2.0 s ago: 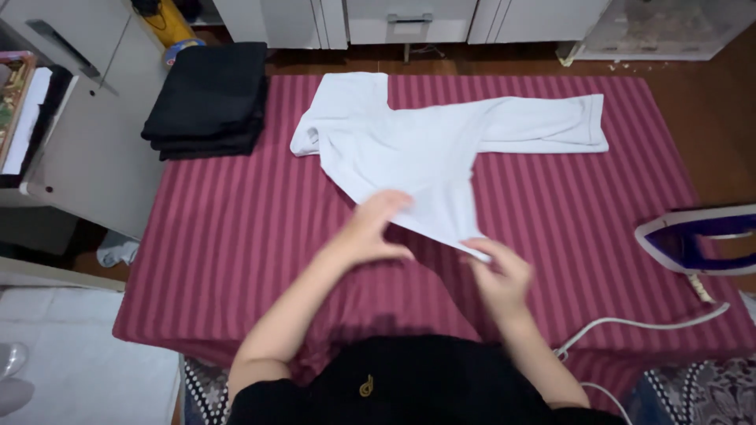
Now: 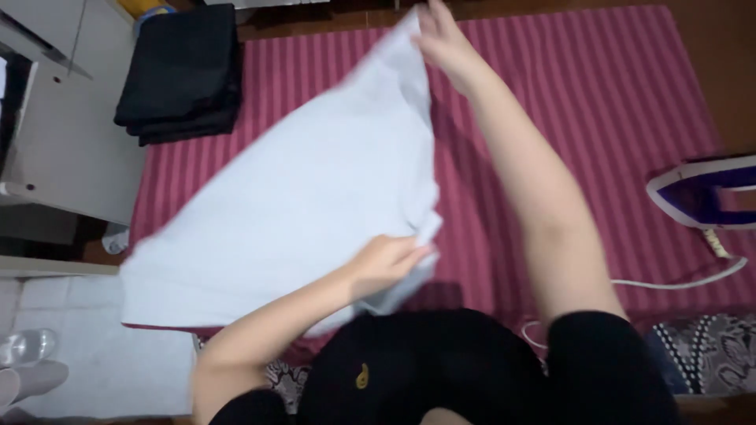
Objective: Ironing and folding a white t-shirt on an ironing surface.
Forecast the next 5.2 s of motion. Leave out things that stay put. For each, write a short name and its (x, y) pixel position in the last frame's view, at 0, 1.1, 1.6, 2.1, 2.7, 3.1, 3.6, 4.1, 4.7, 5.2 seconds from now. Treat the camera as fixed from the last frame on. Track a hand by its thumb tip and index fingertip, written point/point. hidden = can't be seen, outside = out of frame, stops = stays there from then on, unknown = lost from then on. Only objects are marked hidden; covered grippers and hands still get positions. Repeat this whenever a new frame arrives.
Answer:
white t-shirt: (301, 207) (294, 220) (132, 287) (323, 96) (327, 146) (344, 170) (361, 156) (363, 169) (361, 174) (355, 178)
left hand: (429, 252)/(427, 258) (136, 124)/(134, 114) unknown
right hand: (417, 39)/(429, 1) (453, 194)/(432, 179) (97, 339)/(49, 308) (476, 140)/(466, 108) (507, 169)/(518, 145) (511, 186)/(526, 158) (560, 165)/(558, 152) (558, 232)/(570, 238) (563, 251)/(575, 244) outside

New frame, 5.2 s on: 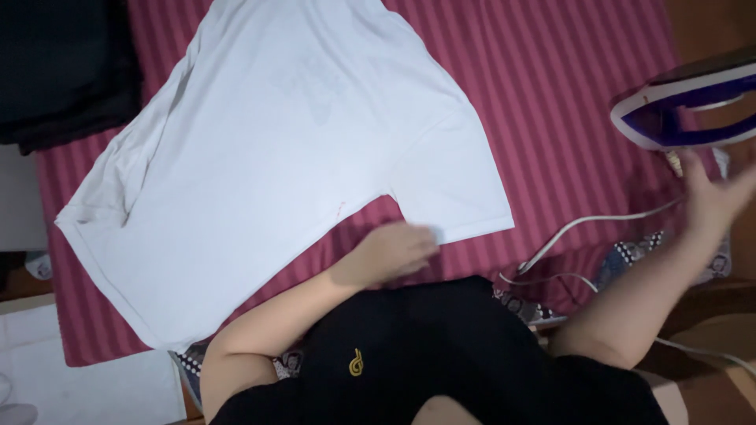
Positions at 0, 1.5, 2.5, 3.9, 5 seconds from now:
purple and white iron: (690, 110) (496, 175) stops
left hand: (421, 260)/(430, 240) (421, 243)/(428, 220) (405, 227)/(410, 219) (424, 253)/(426, 245) (426, 259)/(433, 245)
right hand: (690, 165)/(753, 143) (497, 169)/(487, 145) (448, 228)/(449, 222) (463, 238)/(465, 232) (512, 228)/(515, 224)

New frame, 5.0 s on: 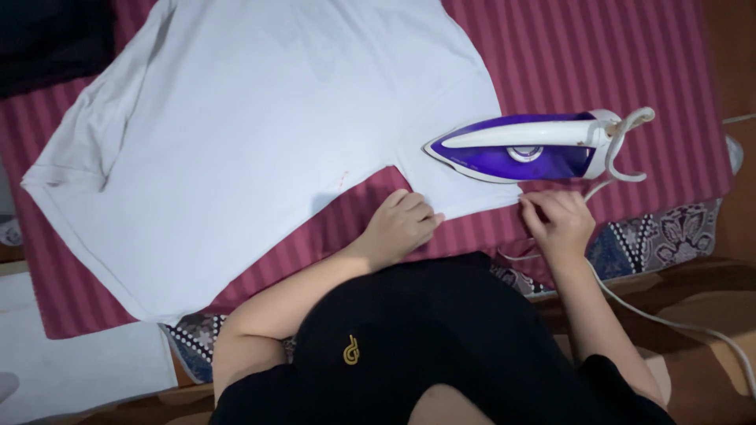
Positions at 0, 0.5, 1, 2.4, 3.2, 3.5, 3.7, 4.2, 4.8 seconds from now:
purple and white iron: (522, 148) (519, 149) (464, 97) (434, 81) (422, 103) (424, 102) (439, 118) (447, 137) (528, 107)
left hand: (433, 230)/(440, 216) (429, 237)/(446, 221) (429, 226)/(439, 217) (435, 229)/(445, 218) (431, 251)/(443, 235) (427, 255)/(445, 250) (390, 227)/(396, 223) (389, 6)/(394, 2) (468, 71)/(469, 48)
right hand: (521, 201)/(525, 197) (532, 136)/(535, 113) (479, 81)/(470, 81) (525, 193)/(527, 188) (419, 89)/(424, 83) (424, 113)/(432, 107) (443, 131)/(444, 121) (466, 154)/(476, 101) (548, 115)/(580, 74)

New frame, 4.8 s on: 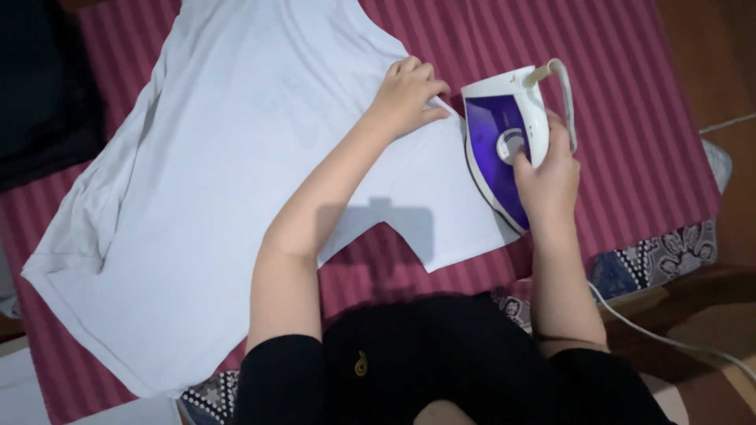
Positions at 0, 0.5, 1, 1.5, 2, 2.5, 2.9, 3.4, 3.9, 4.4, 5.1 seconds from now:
purple and white iron: (504, 144) (493, 132) (405, 169) (489, 117) (478, 80) (477, 74) (484, 117) (516, 130) (411, 150) (507, 167) (442, 128)
left hand: (445, 115)/(443, 95) (414, 263)/(412, 260) (401, 291)/(417, 279) (403, 299)/(420, 283) (449, 285)/(466, 267) (509, 241)/(508, 238) (477, 282)/(487, 269) (411, 267)/(419, 260) (409, 267)/(421, 260) (412, 265)/(421, 260) (416, 259)/(423, 254)
right hand: (522, 152)/(547, 114) (503, 134)/(522, 113) (411, 171)/(426, 134) (502, 119)/(514, 80) (487, 60)/(505, 49) (485, 48)/(501, 41) (492, 113)/(509, 87) (522, 134)/(538, 116) (417, 161)/(432, 127) (514, 166)/(531, 145) (448, 122)/(453, 110)

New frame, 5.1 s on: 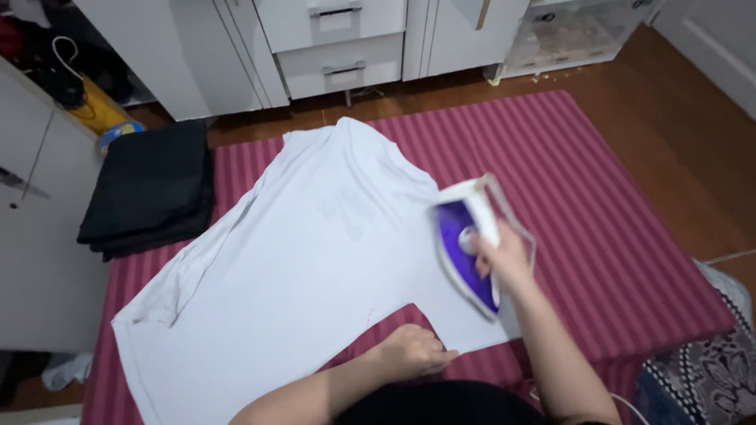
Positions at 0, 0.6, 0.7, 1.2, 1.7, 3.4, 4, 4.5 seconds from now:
white t-shirt: (298, 272) (298, 272) (298, 272) (298, 272) (298, 272) hidden (386, 136) (411, 203)
purple and white iron: (467, 242) (503, 282) (532, 270) (625, 194) (634, 186) (634, 207) stops
left hand: (446, 361)/(452, 356) (441, 379)/(454, 373) (443, 380)/(459, 376) (438, 377)/(449, 372) (429, 376)/(437, 370) unknown
right hand: (471, 237)/(475, 229) (509, 282)/(518, 265) (540, 268)/(548, 261) (690, 196)/(691, 184) (674, 197)/(657, 182) unknown

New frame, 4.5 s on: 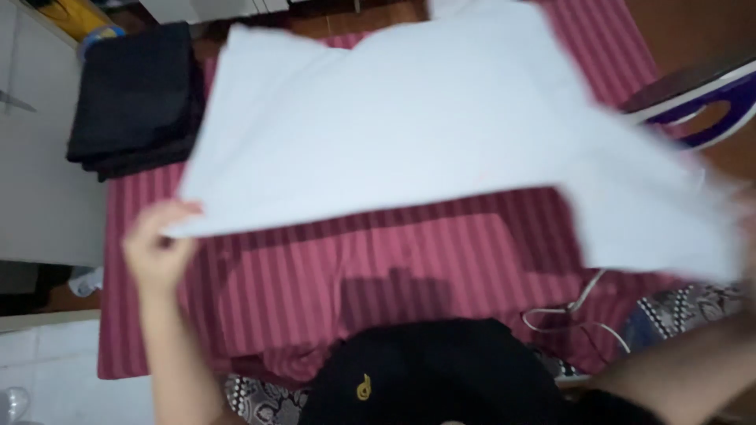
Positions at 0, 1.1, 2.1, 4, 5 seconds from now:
white t-shirt: (413, 124) (396, 116) (397, 127) (374, 90) (387, 167)
left hand: (186, 220)/(187, 213) (227, 191)/(224, 191) (230, 224)/(212, 198) (105, 231)/(101, 225) (212, 251)/(191, 240)
right hand: (702, 267)/(692, 260) (568, 138)/(574, 133) (577, 159)/(586, 154) (650, 75)/(681, 65) (576, 202)/(591, 205)

